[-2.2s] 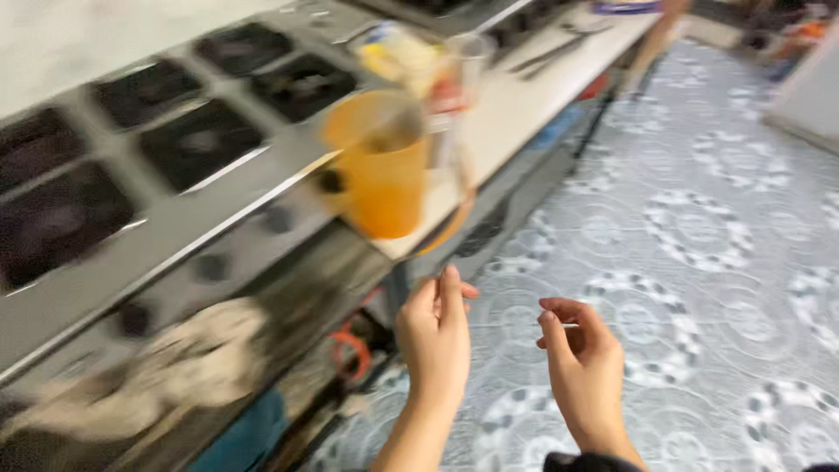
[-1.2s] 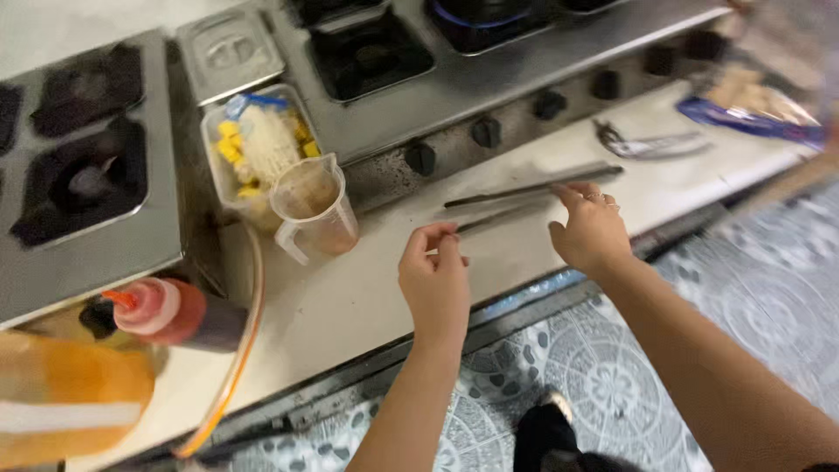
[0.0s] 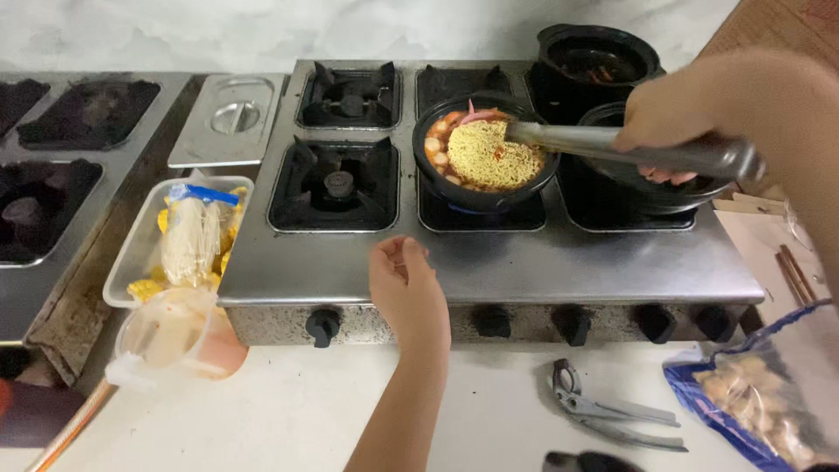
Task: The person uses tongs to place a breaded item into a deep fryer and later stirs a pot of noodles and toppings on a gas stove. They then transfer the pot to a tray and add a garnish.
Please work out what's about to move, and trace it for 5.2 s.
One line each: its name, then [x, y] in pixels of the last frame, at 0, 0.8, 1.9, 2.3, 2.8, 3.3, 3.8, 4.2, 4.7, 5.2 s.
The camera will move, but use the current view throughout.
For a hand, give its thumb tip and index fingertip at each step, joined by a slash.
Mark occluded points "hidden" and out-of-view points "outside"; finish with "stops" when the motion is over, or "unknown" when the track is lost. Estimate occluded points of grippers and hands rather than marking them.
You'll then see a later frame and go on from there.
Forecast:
metal tongs: [629, 146] [630, 142] [606, 172] [606, 181] [633, 184] [631, 167] [665, 136] [691, 139] [655, 159] [636, 154]
instant noodle block: [494, 153] [494, 153] [480, 145] [485, 144] [549, 124] [564, 119] [545, 120] [553, 129] [533, 147] [531, 155]
left hand: [409, 240]/[414, 239] [418, 247]/[426, 247] [431, 254]/[441, 256] [431, 254]/[441, 256] [450, 262]/[460, 263] [457, 264]/[467, 265] [452, 261]/[461, 262] [439, 258]/[448, 260] [444, 262]/[454, 263] [455, 264]/[465, 267]
right hand: [621, 146]/[649, 169] [637, 134]/[650, 160] [611, 162]/[601, 189] [602, 173]/[592, 195] [632, 183]/[620, 190] [634, 184]/[636, 175] [655, 141]/[665, 146] [679, 145]/[698, 157] [640, 165]/[655, 181] [617, 156]/[655, 183]

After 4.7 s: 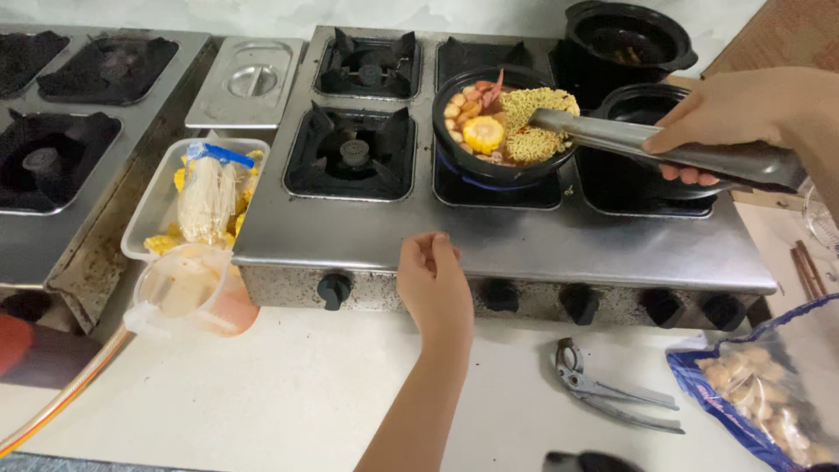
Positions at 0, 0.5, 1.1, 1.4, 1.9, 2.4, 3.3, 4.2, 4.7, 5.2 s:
metal tongs: [662, 144] [642, 136] [620, 134] [599, 149] [593, 136] [561, 159] [532, 150] [566, 151] [512, 141] [569, 154]
instant noodle block: [536, 123] [533, 130] [541, 122] [524, 126] [529, 121] [532, 124] [523, 111] stops
corn cob slice: [482, 132] [482, 132] [482, 132] [482, 132] [482, 132] [482, 132] [484, 136] [500, 138] [491, 142] [523, 146]
left hand: [439, 236]/[450, 239] [450, 240]/[461, 243] [435, 212]/[444, 216] [419, 203]/[427, 207] [410, 188]/[400, 186] [413, 190]/[397, 185] [417, 215]/[402, 209] [414, 223]/[401, 216] stops
right hand: [647, 150]/[662, 168] [624, 139]/[660, 169] [637, 149]/[669, 170] [609, 163]/[633, 189] [614, 153]/[631, 166] [557, 173]/[577, 171] [544, 162]/[558, 160] [578, 168]/[578, 177] [543, 156]/[539, 147] [570, 172]/[578, 159]

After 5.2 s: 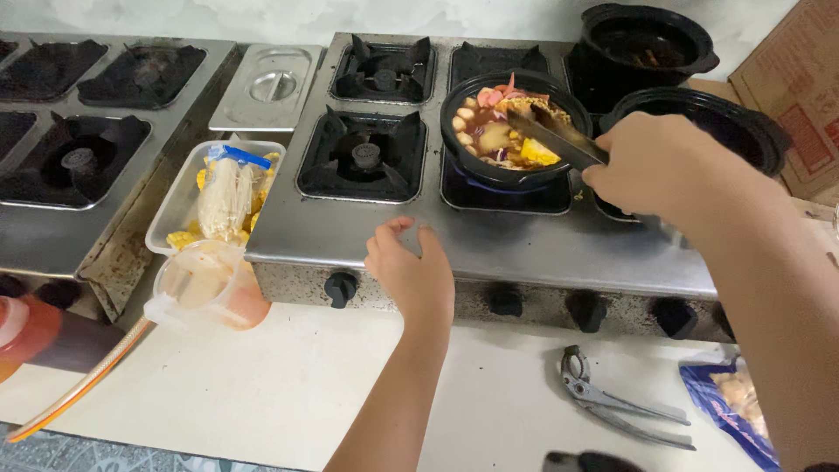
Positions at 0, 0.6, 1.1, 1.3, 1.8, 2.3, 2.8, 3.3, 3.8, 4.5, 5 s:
metal tongs: [587, 160] [569, 168] [581, 161] [593, 172] [533, 159] [571, 164] [597, 127] [558, 118] [597, 111] [592, 85] [589, 94]
corn cob slice: [537, 152] [555, 139] [544, 134] stops
left hand: [427, 229]/[413, 223] [430, 236]/[417, 229] [419, 230]/[403, 220] [413, 229]/[398, 222] [418, 234]/[405, 226] [424, 240]/[410, 231] [425, 236]/[410, 225] [419, 236]/[404, 228] [428, 234]/[412, 227] [438, 215]/[420, 208] [437, 216]/[416, 209]
right hand: [588, 179]/[598, 166] [582, 198]/[579, 180] [592, 186]/[582, 158] [594, 194]/[593, 174] [543, 186]/[539, 152] [571, 188]/[572, 163] [594, 144]/[602, 139] [569, 125]/[557, 123] [604, 127]/[623, 98] [622, 103]/[604, 77] [609, 104]/[598, 87]

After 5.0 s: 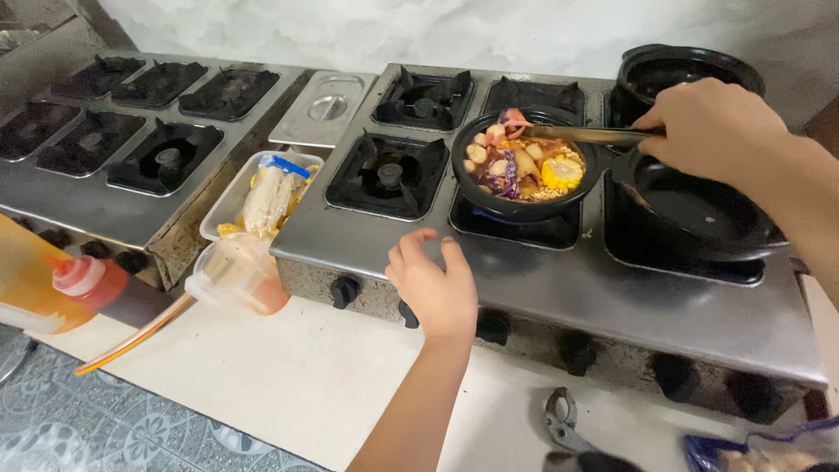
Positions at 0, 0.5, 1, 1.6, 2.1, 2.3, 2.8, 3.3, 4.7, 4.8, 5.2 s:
metal tongs: [629, 136] [650, 144] [579, 160] [631, 172] [584, 150] [605, 157] [633, 209] [605, 201] [593, 187] [586, 191] [592, 184]
corn cob slice: [561, 172] [561, 172] [561, 172] [561, 172] [561, 172] [561, 172] [561, 172] [518, 180] [484, 180] stops
left hand: [450, 243]/[433, 235] [455, 261]/[437, 251] [438, 266]/[422, 256] [444, 261]/[432, 251] [441, 254]/[428, 245] [446, 251]/[432, 240] [432, 221]/[417, 211] [441, 236]/[427, 224] [439, 246]/[427, 235] stops
right hand: [649, 148]/[640, 130] [684, 165]/[689, 136] [597, 180]/[603, 173] [649, 196]/[656, 178] [608, 161]/[610, 153] [622, 175]/[629, 168] [651, 232]/[662, 252] [624, 205]/[637, 247] [626, 196]/[625, 181] [616, 199]/[616, 193] [625, 198]/[626, 181]

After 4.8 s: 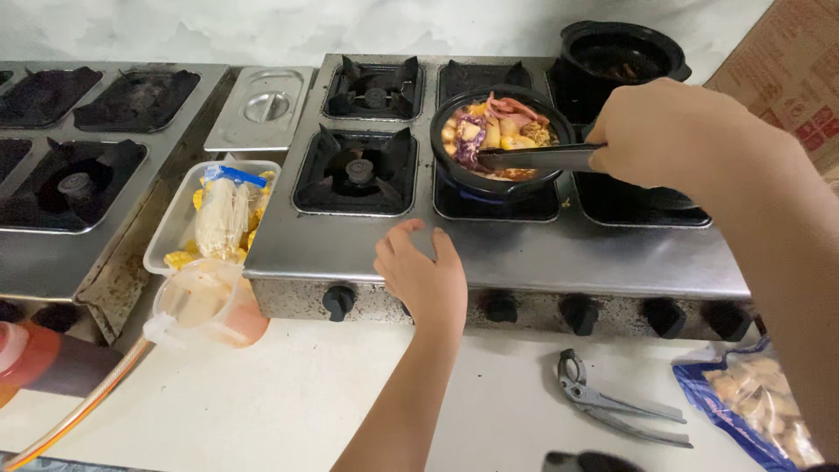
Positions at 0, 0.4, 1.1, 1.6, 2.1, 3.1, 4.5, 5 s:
metal tongs: [577, 157] [585, 149] [594, 114] [559, 130] [607, 144] [605, 117] [561, 143] [587, 137]
left hand: [440, 234]/[422, 226] [441, 237]/[420, 228] [432, 200]/[387, 184] [433, 204]/[388, 185] [444, 217]/[397, 198] [439, 210]/[389, 188] [445, 210]/[391, 179] [449, 212]/[394, 181]
right hand: [609, 161]/[602, 156] [621, 158]/[614, 143] [629, 125]/[623, 111] [583, 135]/[580, 124] [637, 151]/[628, 137] [631, 125]/[640, 126] [581, 155]/[582, 136] [609, 145]/[615, 148]

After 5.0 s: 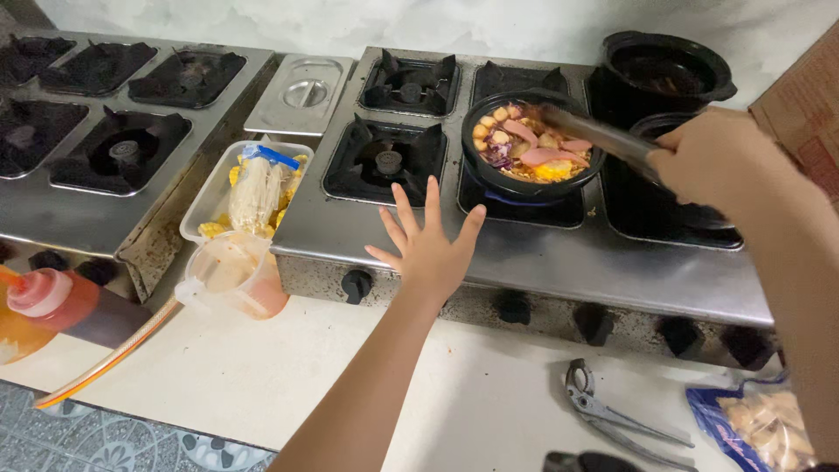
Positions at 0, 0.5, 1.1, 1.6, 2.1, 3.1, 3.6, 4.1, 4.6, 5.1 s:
metal tongs: [632, 151] [655, 161] [619, 156] [613, 172] [589, 192] [461, 320] [431, 373] [433, 364] [409, 406] [409, 406]
left hand: [484, 213]/[431, 179] [483, 219]/[429, 186] [490, 228]/[435, 193] [481, 235]/[426, 201] [476, 240]/[420, 207] [374, 298]/[299, 283] [350, 413]/[269, 408] [334, 427]/[260, 417] [225, 450]/[146, 429] [156, 450]/[78, 421]
right hand: [655, 161]/[661, 165] [690, 176]/[694, 163] [654, 169]/[654, 164] [646, 202]/[650, 185] [619, 227]/[624, 208] [493, 362]/[500, 324] [466, 391]/[461, 365] [463, 379]/[463, 342] [303, 398]/[306, 392] [192, 239]/[215, 217]

